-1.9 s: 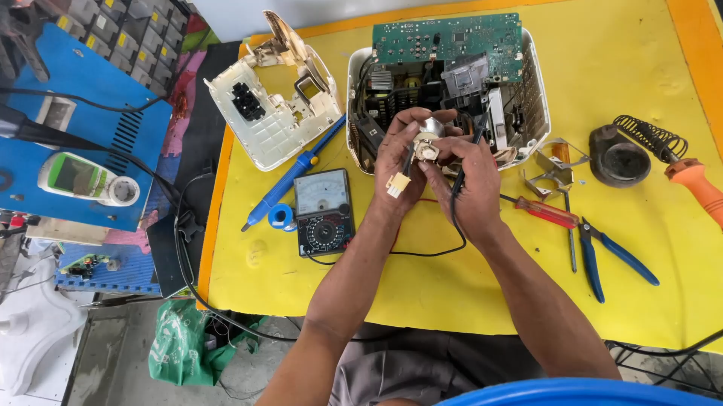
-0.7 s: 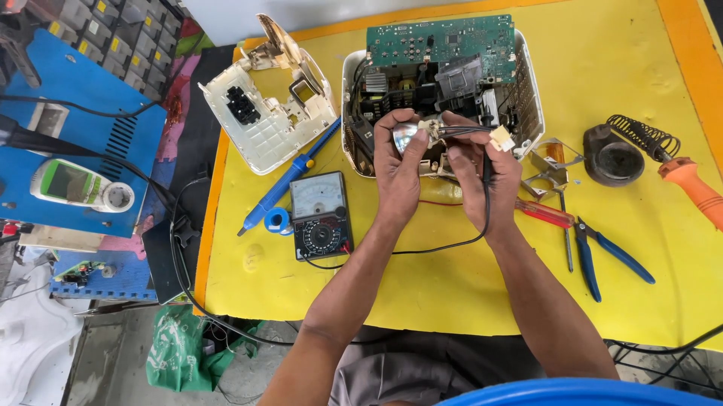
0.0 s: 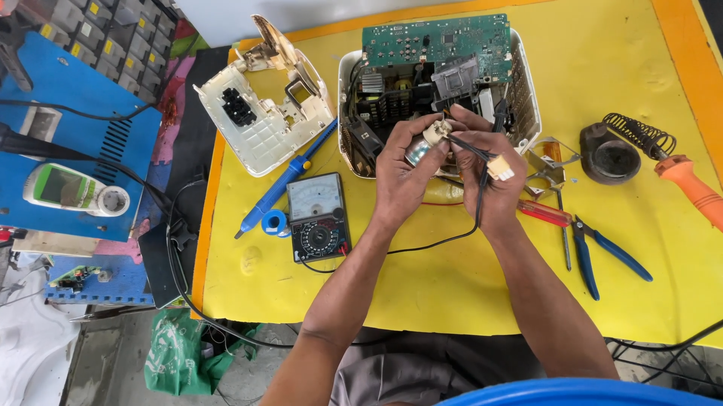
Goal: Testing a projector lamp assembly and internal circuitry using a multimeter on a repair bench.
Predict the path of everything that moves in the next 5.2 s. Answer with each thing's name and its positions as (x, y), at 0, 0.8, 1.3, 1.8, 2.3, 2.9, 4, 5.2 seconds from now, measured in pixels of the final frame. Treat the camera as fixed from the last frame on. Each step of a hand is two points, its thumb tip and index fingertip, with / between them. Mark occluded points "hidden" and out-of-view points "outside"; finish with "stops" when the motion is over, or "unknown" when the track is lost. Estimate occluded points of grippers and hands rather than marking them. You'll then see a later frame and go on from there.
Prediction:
projector lamp with wired connector: (426, 143) (432, 147) (436, 150) (444, 159) (437, 150) (431, 146) (447, 154) (432, 170)
black multimeter probe: (488, 164) (491, 159) (507, 150) (523, 144) (512, 145) (497, 154) stops
left hand: (442, 145)/(433, 117) (442, 141)/(439, 121) (450, 149)/(446, 131) (465, 162)/(462, 137) (457, 154)/(446, 125) (453, 148)/(432, 121) (442, 149)/(441, 108) (439, 146)/(447, 136)
right hand: (454, 144)/(456, 140) (462, 136)/(461, 131) (473, 129)/(475, 118) (488, 121)/(501, 124) (478, 125)/(483, 122) (461, 141)/(459, 131) (467, 133)/(466, 123) (482, 124)/(476, 102)

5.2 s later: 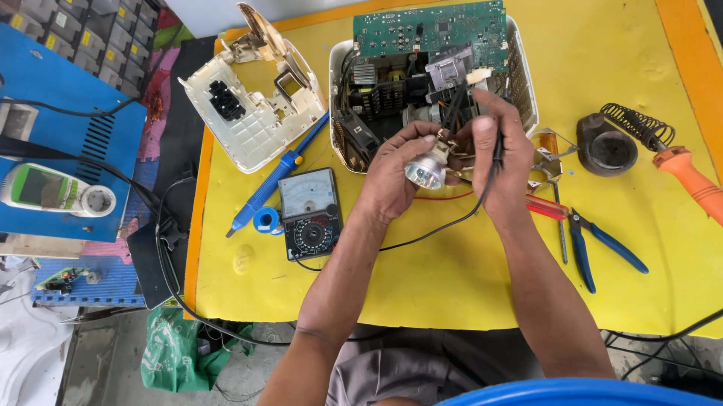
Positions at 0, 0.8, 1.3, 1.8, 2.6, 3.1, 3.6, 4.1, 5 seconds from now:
projector lamp with wired connector: (429, 166) (410, 155) (382, 148) (376, 143) (386, 146) (398, 150) (402, 153) (392, 149) (397, 149)
black multimeter probe: (497, 144) (449, 154) (403, 146) (388, 151) (395, 160) (410, 160) (418, 156) (412, 145) (420, 151)
red multimeter probe: hidden hidden (459, 143) (443, 146) (460, 108) (450, 142) (444, 148) (424, 172) (427, 173)
left hand: (436, 141)/(445, 131) (405, 123)/(412, 124) (373, 117)/(372, 118) (365, 114)/(376, 114) (378, 118)/(389, 118) (391, 119)/(401, 122) (396, 119)/(401, 123) (373, 119)/(379, 124) (382, 121)/(390, 120)
right hand: (481, 118)/(474, 96) (433, 157)/(439, 137) (479, 151)/(497, 148) (447, 142)/(451, 138) (458, 150)/(453, 121) (444, 150)/(443, 138) (439, 146)/(441, 140) (415, 174)/(419, 166) (412, 168)/(417, 164)

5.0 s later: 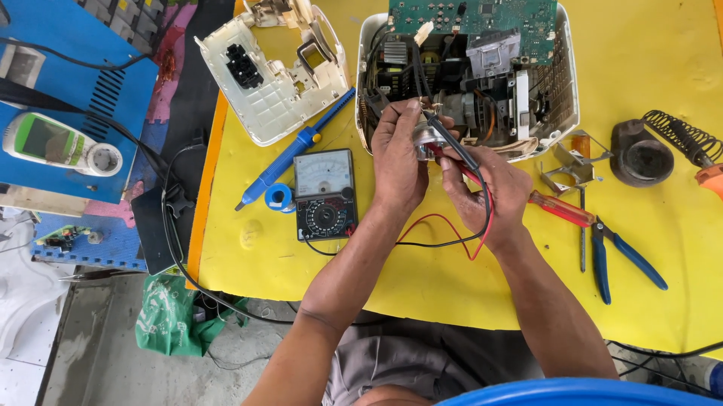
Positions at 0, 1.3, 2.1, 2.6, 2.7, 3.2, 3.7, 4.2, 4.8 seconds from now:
projector lamp with wired connector: (427, 136) (423, 135) (419, 159) (409, 193) (412, 192) (425, 186) (442, 178) (434, 144) (413, 135)
black multimeter probe: (452, 141) (413, 153) (386, 180) (374, 208) (377, 208) (393, 203) (421, 203) (428, 169) (404, 136)
red multimeter probe: (461, 166) (486, 147) (493, 152) (493, 165) (492, 168) (495, 168) (504, 166) (507, 143) (450, 176)
left hand: (415, 105)/(423, 105) (413, 103)/(428, 107) (414, 119)/(430, 126) (398, 162)/(413, 173) (403, 161)/(418, 172) (424, 154)/(441, 165) (447, 148)/(459, 155) (430, 111)/(448, 114) (395, 103)/(400, 99)
right hand: (445, 159)/(451, 155) (482, 153)/(479, 134) (483, 160)/(479, 141) (478, 180)/(476, 159) (472, 188)/(476, 161) (473, 177)/(477, 154) (473, 163)/(481, 144) (508, 147)/(515, 110) (431, 167)/(441, 157)

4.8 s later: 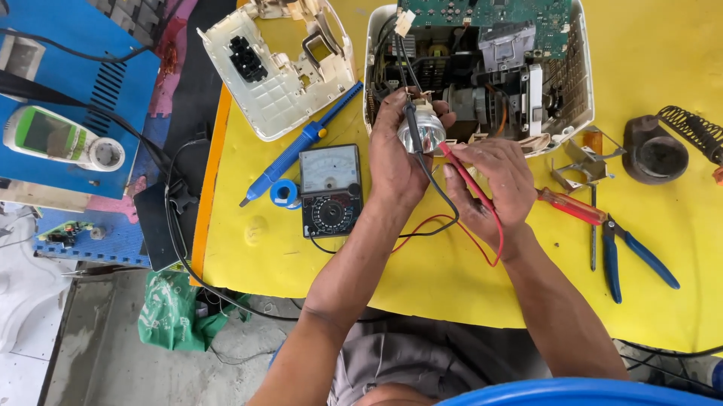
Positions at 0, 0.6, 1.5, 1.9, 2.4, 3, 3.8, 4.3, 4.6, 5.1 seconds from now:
projector lamp with wired connector: (423, 130) (431, 131) (438, 134) (434, 133) (435, 132) (436, 134) (429, 150) (437, 166) (443, 168) (451, 170)
black multimeter probe: (413, 131) (414, 136) (420, 143) (411, 145) (411, 144) (410, 146) (398, 180) (407, 198) (411, 197) (428, 199)
red multimeter probe: (463, 173) (462, 166) (468, 169) (463, 168) (464, 167) (470, 168) (502, 175) (508, 187) (497, 204) (496, 183)
left hand: (404, 97)/(410, 92) (411, 99)/(419, 92) (421, 104)/(430, 97) (419, 104)/(428, 96) (420, 102)/(429, 94) (421, 105)/(430, 97) (417, 110)/(435, 109) (431, 136)/(444, 124) (440, 135)/(448, 127) (456, 142)/(460, 133)
right hand: (443, 163)/(453, 153) (449, 159)/(452, 145) (451, 155)/(453, 145) (449, 153)/(449, 143) (449, 154)/(448, 142) (454, 157)/(454, 147) (493, 182)/(493, 163) (492, 198)/(491, 181) (481, 215)/(477, 191) (483, 176)/(479, 167)

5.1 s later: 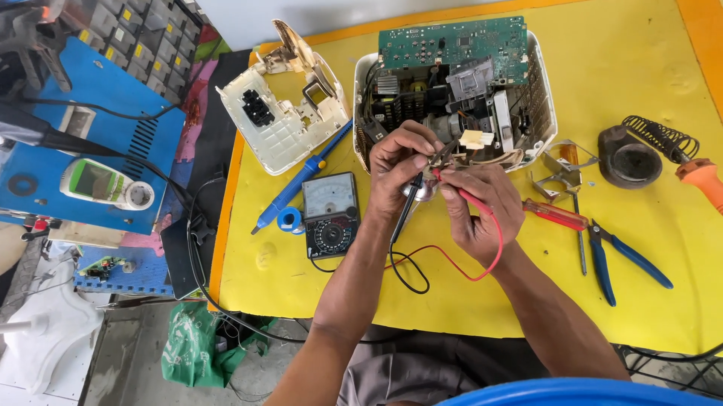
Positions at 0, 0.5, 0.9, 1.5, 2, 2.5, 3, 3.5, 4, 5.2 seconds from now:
projector lamp with wired connector: (424, 183) (424, 182) (425, 180) (424, 181) (424, 182) (423, 180) (420, 165) (410, 160) (408, 161) (412, 172)
black multimeter probe: (407, 210) (409, 206) (410, 203) (407, 205) (408, 205) (407, 204) (409, 183) (447, 155) (442, 155) (458, 163)
red multimeter probe: (459, 189) (460, 189) (471, 173) (465, 183) (469, 180) (473, 175) (435, 193) (471, 161) (470, 167) (478, 181)
left hand: (425, 159)/(428, 151) (428, 155)/(432, 148) (427, 152)/(431, 146) (427, 156)/(431, 149) (426, 155)/(432, 148) (424, 153)/(428, 146) (413, 140)/(417, 136) (397, 131)/(414, 116) (395, 133)/(416, 113) (404, 148)/(418, 121)
right hand: (446, 184)/(444, 178) (447, 183)/(442, 174) (459, 169)/(451, 166) (450, 177)/(446, 170) (452, 172)/(448, 168) (459, 172)/(454, 167) (402, 210)/(415, 185) (458, 172)/(460, 158) (456, 176)/(455, 161) (467, 199)/(484, 164)

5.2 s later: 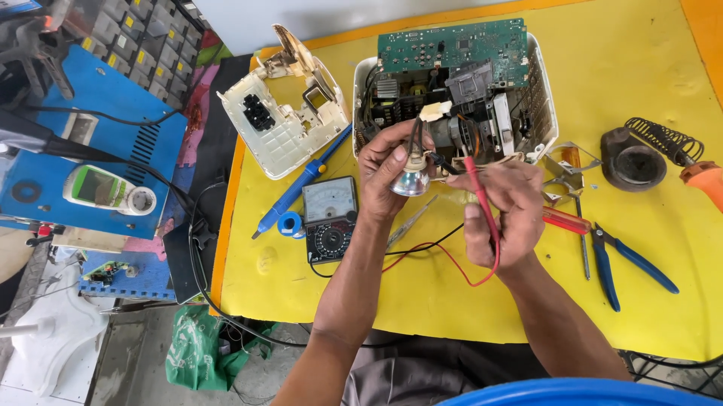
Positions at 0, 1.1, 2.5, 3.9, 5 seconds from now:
projector lamp with wired connector: (411, 177) (428, 184) (421, 179) (447, 158) (421, 172)
red multimeter probe: (477, 186) (467, 189) (504, 172) (481, 162) (475, 149)
left hand: (403, 153)/(416, 126) (434, 155)/(446, 135) (417, 149)/(432, 134) (431, 150)/(452, 122) (419, 150)/(445, 139)
right hand: (466, 204)/(483, 168) (452, 183)/(452, 173) (490, 167)/(495, 162) (432, 171)/(466, 148) (442, 174)/(466, 147)

